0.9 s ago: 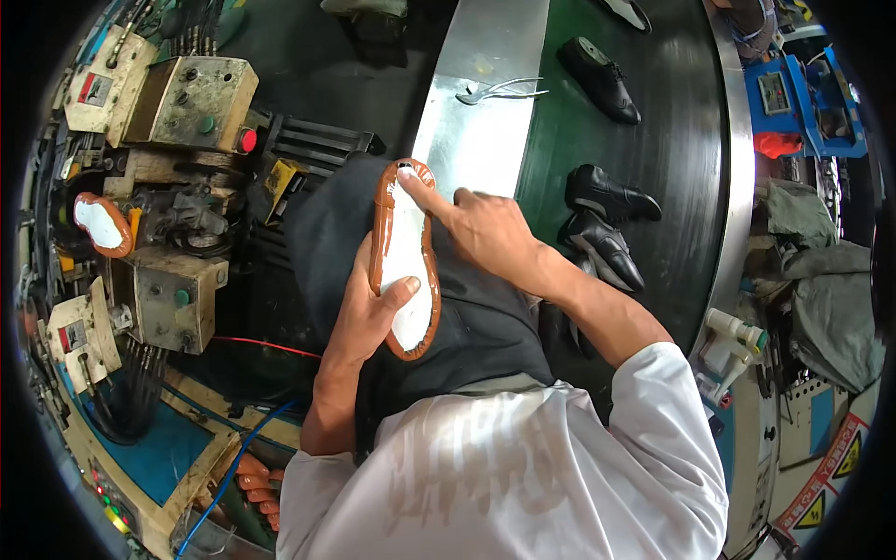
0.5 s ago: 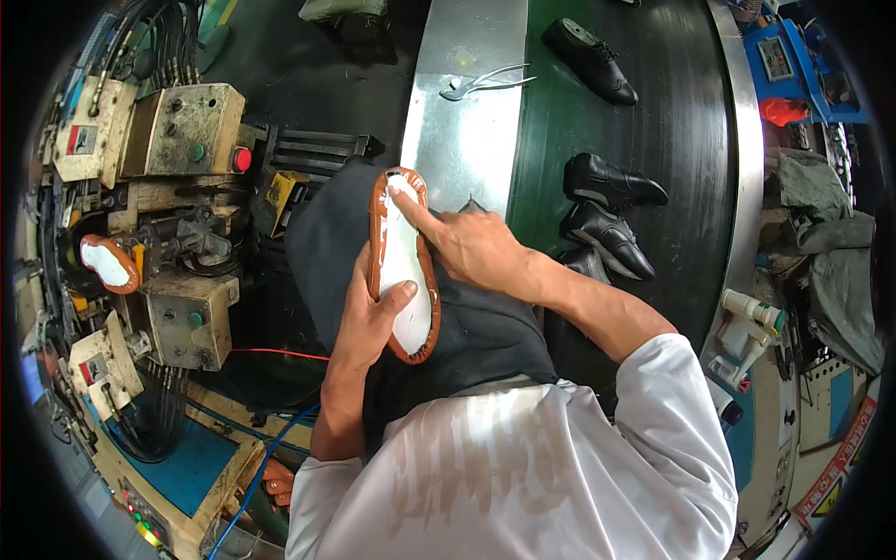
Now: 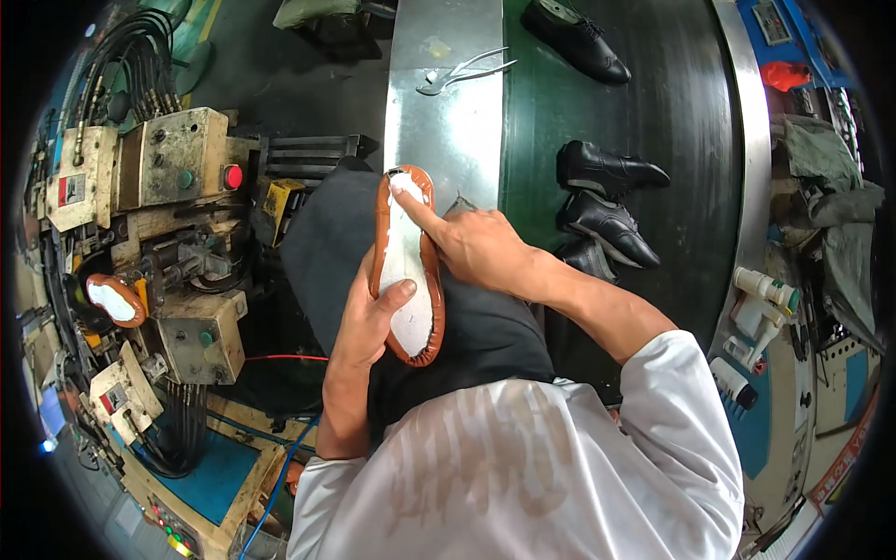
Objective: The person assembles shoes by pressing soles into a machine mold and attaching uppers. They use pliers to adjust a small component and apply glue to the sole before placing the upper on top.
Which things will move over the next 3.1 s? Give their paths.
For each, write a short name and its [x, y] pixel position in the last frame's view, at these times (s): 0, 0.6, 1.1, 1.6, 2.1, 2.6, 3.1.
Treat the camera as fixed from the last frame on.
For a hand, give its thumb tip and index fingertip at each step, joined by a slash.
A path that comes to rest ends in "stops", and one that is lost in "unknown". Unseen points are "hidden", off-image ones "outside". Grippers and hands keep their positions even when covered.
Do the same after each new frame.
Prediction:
brown patent leather shoe with white insole: [409, 265] [380, 293] [356, 296] [390, 227] [445, 112] [462, 116] [439, 124]
left hand: [413, 282]/[400, 240] [380, 313]/[384, 263] [364, 306]/[357, 262] [397, 232]/[384, 197] [431, 148]/[427, 95] [418, 175]/[415, 123] [385, 233]/[372, 191]
right hand: [447, 244]/[406, 187] [399, 169]/[355, 135] [398, 248]/[331, 217] [463, 230]/[410, 183] [519, 201]/[518, 169] [526, 238]/[512, 212] [529, 172]/[528, 157]

